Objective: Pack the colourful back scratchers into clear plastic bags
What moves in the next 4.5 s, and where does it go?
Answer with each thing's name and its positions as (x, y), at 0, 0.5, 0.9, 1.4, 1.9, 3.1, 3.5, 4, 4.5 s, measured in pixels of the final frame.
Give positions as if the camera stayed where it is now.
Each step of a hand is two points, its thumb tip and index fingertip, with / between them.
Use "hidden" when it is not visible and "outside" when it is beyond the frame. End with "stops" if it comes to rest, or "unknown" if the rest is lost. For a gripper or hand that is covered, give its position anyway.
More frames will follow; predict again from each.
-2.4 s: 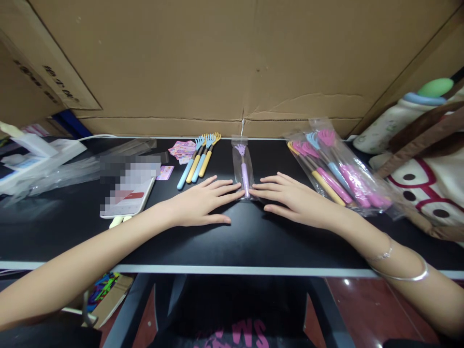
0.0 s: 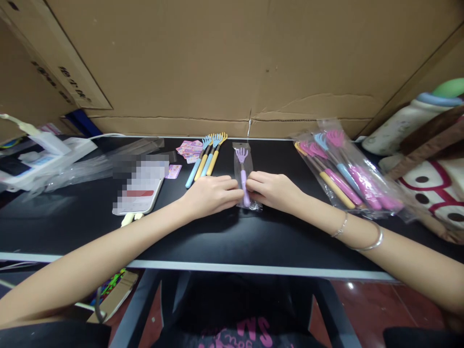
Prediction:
left hand: (241, 196)/(232, 197) (243, 199)/(237, 201) (243, 200)/(239, 201) (242, 200)/(238, 200) (238, 196)/(235, 200) (244, 198)/(243, 200) (246, 201)/(243, 203) (246, 201)/(246, 202) (248, 203)/(251, 202)
right hand: (248, 189)/(248, 190) (267, 196)/(259, 199) (267, 198)/(256, 202) (267, 200)/(256, 202) (268, 189)/(264, 189) (257, 199)/(253, 191) (253, 208)/(254, 198) (257, 204)/(260, 202) (257, 198)/(261, 194)

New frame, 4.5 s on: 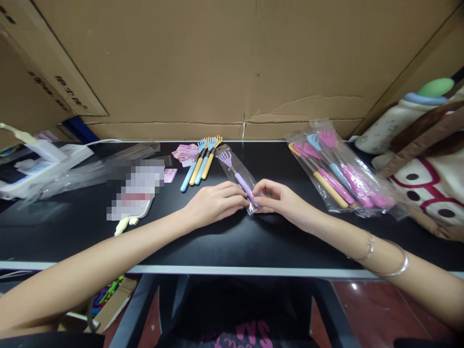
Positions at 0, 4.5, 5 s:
purple back scratcher in clear bag: (238, 178) (351, 163) (351, 163)
left hand: (243, 204)/(246, 203) (231, 241)/(242, 237) (237, 208)/(249, 192)
right hand: (250, 199)/(255, 195) (259, 211)/(246, 206) (264, 204)/(250, 197)

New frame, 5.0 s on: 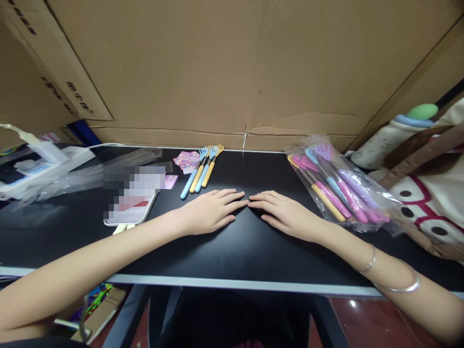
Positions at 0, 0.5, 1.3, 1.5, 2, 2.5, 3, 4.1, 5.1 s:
empty clear plastic bag: hidden hidden hidden hidden hidden (102, 170) (108, 168) (227, 174) (240, 180)
left hand: (235, 217)/(247, 202) (236, 231)/(247, 202) (236, 232)/(248, 203) (236, 231)/(248, 202) (211, 177)/(218, 172) (134, 154)/(128, 150) (128, 164)/(124, 160) (242, 174)/(243, 175) (209, 173)/(208, 172)
right hand: (262, 215)/(248, 207) (262, 218)/(248, 206) (266, 220)/(250, 208) (266, 220)/(250, 208) (266, 218)/(250, 208) (266, 219)/(250, 208) (267, 219)/(250, 208) (265, 175)/(262, 178) (281, 174)/(277, 176)

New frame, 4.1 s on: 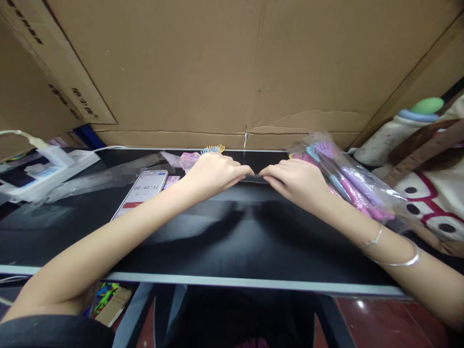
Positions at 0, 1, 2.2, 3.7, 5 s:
empty clear plastic bag: (228, 174) (241, 180) (239, 185) (236, 179) (231, 193)
left hand: (243, 174)/(244, 175) (211, 173)/(210, 172) (206, 184)/(211, 180) (199, 170)/(203, 167) (214, 182)/(215, 175)
right hand: (266, 174)/(264, 177) (282, 173)/(279, 175) (281, 176)/(278, 177) (285, 184)/(281, 184) (273, 192)/(273, 187)

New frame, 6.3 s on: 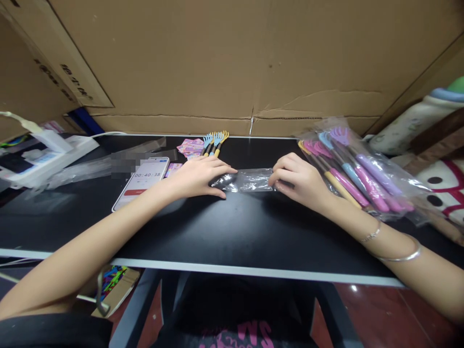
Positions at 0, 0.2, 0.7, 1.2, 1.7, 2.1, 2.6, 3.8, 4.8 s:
empty clear plastic bag: (231, 180) (230, 180) (230, 181) (228, 180) (227, 182) (224, 178) (236, 178) (240, 178) (250, 189)
left hand: (227, 196)/(234, 172) (229, 195)/(236, 169) (236, 197)/(239, 173) (245, 186)/(246, 176) (244, 192)/(243, 179) (240, 187)/(243, 171) (242, 192)/(247, 168) (240, 179)/(246, 172) (246, 192)/(250, 181)
right hand: (276, 176)/(272, 186) (274, 175)/(274, 184) (270, 177)/(275, 181) (274, 178)/(276, 184) (272, 173)/(276, 181) (265, 178)/(271, 167) (266, 178)/(264, 167) (267, 177)/(268, 169) (257, 187)/(258, 188)

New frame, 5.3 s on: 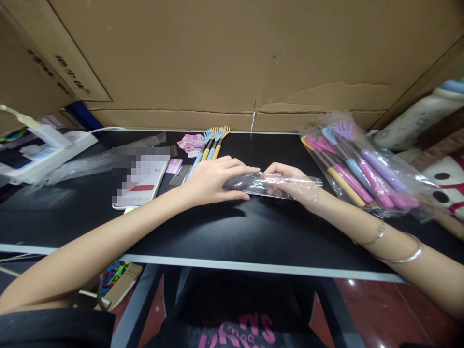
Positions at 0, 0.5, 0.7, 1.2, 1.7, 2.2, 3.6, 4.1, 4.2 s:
empty clear plastic bag: (251, 183) (251, 180) (251, 181) (249, 179) (242, 178) (247, 178) (241, 147) (236, 156) (234, 157)
yellow back scratcher: (218, 147) (218, 147) (218, 147) (218, 147) (218, 147) (218, 147) (219, 143) (234, 151) (241, 151)
left hand: (249, 196)/(256, 171) (250, 189)/(258, 172) (249, 184)/(259, 172) (246, 184)/(254, 173) (244, 177)/(252, 173) (244, 190)/(253, 168) (227, 156)/(235, 145) (229, 160)/(237, 151) (229, 160)/(237, 151)
right hand: (260, 176)/(267, 181) (265, 173)/(266, 180) (264, 173)/(270, 179) (265, 172)/(272, 179) (261, 174)/(274, 183) (265, 171)/(273, 178) (224, 165)/(212, 155) (235, 165)/(231, 160) (241, 164)/(237, 156)

